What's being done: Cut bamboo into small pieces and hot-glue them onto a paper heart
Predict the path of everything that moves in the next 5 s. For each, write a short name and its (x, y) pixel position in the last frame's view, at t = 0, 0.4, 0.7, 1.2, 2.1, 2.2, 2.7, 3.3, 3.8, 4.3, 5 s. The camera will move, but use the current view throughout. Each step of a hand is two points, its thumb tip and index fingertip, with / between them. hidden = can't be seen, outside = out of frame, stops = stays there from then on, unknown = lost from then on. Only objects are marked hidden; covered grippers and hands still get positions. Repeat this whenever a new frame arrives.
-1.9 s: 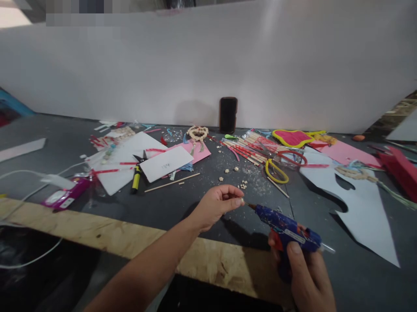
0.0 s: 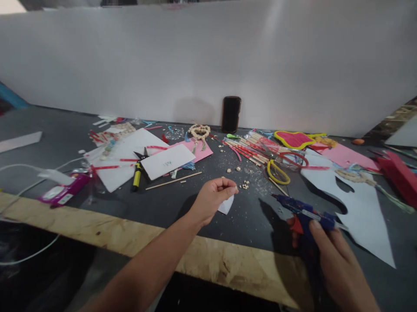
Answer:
blue hot glue gun: (306, 218) (291, 210) (291, 210) (291, 210) (291, 210) (291, 210) (291, 210) (291, 210) (291, 210) (300, 214) (313, 225)
small glued bamboo piece cluster: (237, 190) (230, 185) (229, 184) (230, 184) (242, 196) (242, 196) (239, 190) (231, 182) (233, 184) (240, 191) (241, 193)
left hand: (240, 189)/(236, 187) (233, 182)/(230, 181) (231, 180)/(229, 179) (232, 182)/(231, 181) (244, 196)/(242, 194) (244, 196)/(241, 194) (241, 191)/(238, 189) (234, 183)/(234, 178) (236, 186)/(237, 180) (242, 193)/(243, 189) (241, 192)/(242, 189)
right hand: (306, 220)/(299, 223) (318, 221)/(337, 235) (252, 188)/(247, 187) (242, 182)/(241, 184) (247, 197)/(245, 196) (247, 197)/(245, 197) (252, 196)/(252, 187) (243, 185)/(243, 187) (254, 199)/(250, 201) (295, 225)/(304, 228) (314, 235)/(312, 224)

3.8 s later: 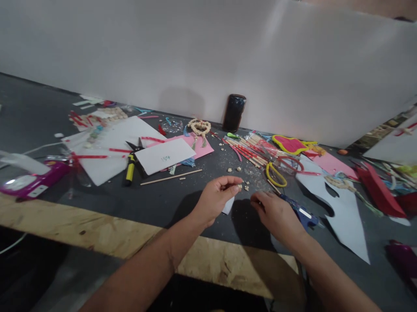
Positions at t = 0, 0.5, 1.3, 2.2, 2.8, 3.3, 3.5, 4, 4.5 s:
blue hot glue gun: (301, 213) (304, 217) (317, 229) (308, 234) (299, 234) (299, 234) (298, 234) (306, 226) (294, 209)
small glued bamboo piece cluster: (240, 185) (247, 193) (248, 194) (250, 198) (251, 199) (251, 200) (252, 200) (248, 195) (246, 192)
left hand: (244, 187)/(244, 182) (250, 195)/(249, 191) (249, 194)/(248, 191) (255, 202)/(248, 196) (255, 202)/(249, 197) (255, 201)/(249, 197) (256, 202)/(249, 197) (252, 196)/(245, 193) (250, 194)/(245, 189)
right hand: (256, 200)/(252, 202) (294, 227)/(301, 229) (313, 237)/(308, 226) (298, 244)/(284, 240) (288, 247)/(277, 242) (288, 245)/(277, 243) (287, 247)/(276, 243) (303, 230)/(288, 233) (292, 218)/(291, 213)

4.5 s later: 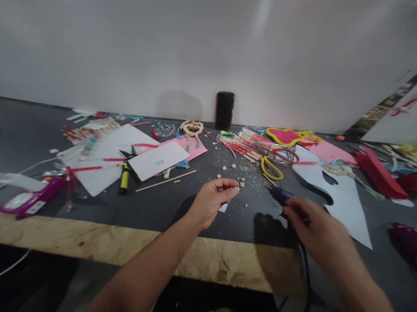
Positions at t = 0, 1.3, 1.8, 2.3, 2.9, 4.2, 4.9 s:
blue hot glue gun: (287, 201) (298, 205) stops
small glued bamboo piece cluster: (238, 188) (245, 197) (245, 196) (247, 199) (247, 200) (247, 199) (244, 201)
left hand: (241, 190)/(237, 186) (247, 198)/(244, 193) (246, 197)/(243, 193) (249, 202)/(246, 195) (248, 200)/(245, 199) (249, 200)/(245, 199) (242, 201)/(243, 203)
right hand: (287, 209)/(286, 205) (250, 198)/(247, 200) (251, 201)/(249, 197) (251, 202)/(248, 200) (250, 204)/(248, 201) (249, 203)/(246, 199) (263, 195)/(260, 188)

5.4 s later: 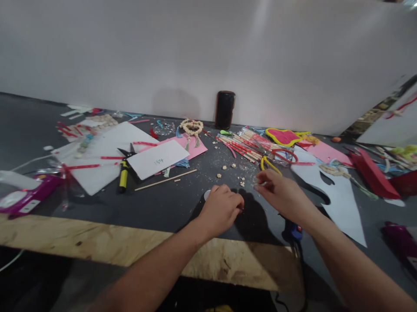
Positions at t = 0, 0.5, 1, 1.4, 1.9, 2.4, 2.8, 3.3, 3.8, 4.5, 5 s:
white paper heart: (208, 195) (208, 195) (208, 195) (208, 195) (208, 195) (208, 195) (208, 195) (208, 195) (208, 195) (224, 197) (205, 191)
small glued bamboo piece cluster: (245, 197) (245, 193) (245, 189) (247, 187) (242, 207) (241, 204) (242, 209) (249, 197) (252, 203) (251, 202) (248, 203)
left hand: (240, 209)/(241, 209) (228, 190)/(238, 184) (234, 193)/(244, 190) (230, 189)/(238, 191) (215, 169)/(201, 170) (219, 169)/(214, 172) (221, 170)/(223, 175) (227, 177)/(222, 174) (233, 183)/(222, 170) (234, 234)/(240, 210) (215, 223)/(220, 202)
right hand: (258, 186)/(257, 181) (249, 174)/(245, 171) (246, 191)/(245, 190) (249, 190)/(247, 191) (248, 207)/(243, 209) (246, 205)/(244, 209) (249, 209)/(244, 212) (254, 199)/(250, 200) (257, 205)/(252, 206) (257, 205)/(252, 205) (254, 205)/(249, 206)

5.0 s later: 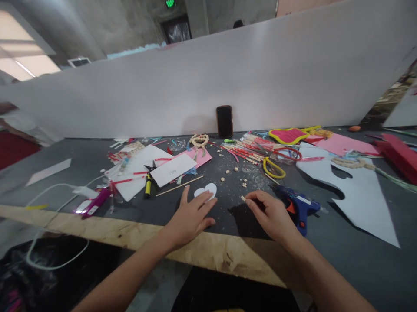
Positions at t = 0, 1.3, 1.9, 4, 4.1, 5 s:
small glued bamboo piece cluster: (243, 198) hidden (240, 203) (228, 216) (227, 216) (223, 226)
left hand: (215, 218)/(220, 201) (233, 210)/(235, 207) (241, 202)/(241, 201) (224, 217)/(225, 215) (224, 218)/(225, 216) (217, 226)/(220, 226)
right hand: (248, 200)/(244, 201) (252, 197)/(249, 197) (245, 208)/(240, 200) unknown

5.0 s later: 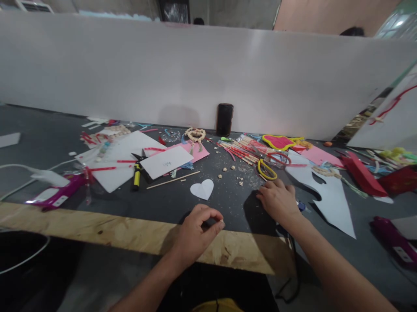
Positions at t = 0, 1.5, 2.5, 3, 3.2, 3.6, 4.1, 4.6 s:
blue hot glue gun: (293, 208) (293, 208) (291, 204) (310, 210) (314, 216) (286, 214) (290, 217) (277, 216)
small glued bamboo piece cluster: (223, 222) hidden (232, 206) stops
small bamboo piece: hidden hidden hidden hidden (247, 178) (237, 182) (239, 184) (237, 192)
left hand: (220, 222)/(222, 221) (235, 215)/(242, 208) (242, 178)/(244, 181) (247, 178)/(246, 181) (247, 177)/(246, 179) (235, 183)/(238, 182) (237, 185)/(240, 185) (237, 190)/(236, 189)

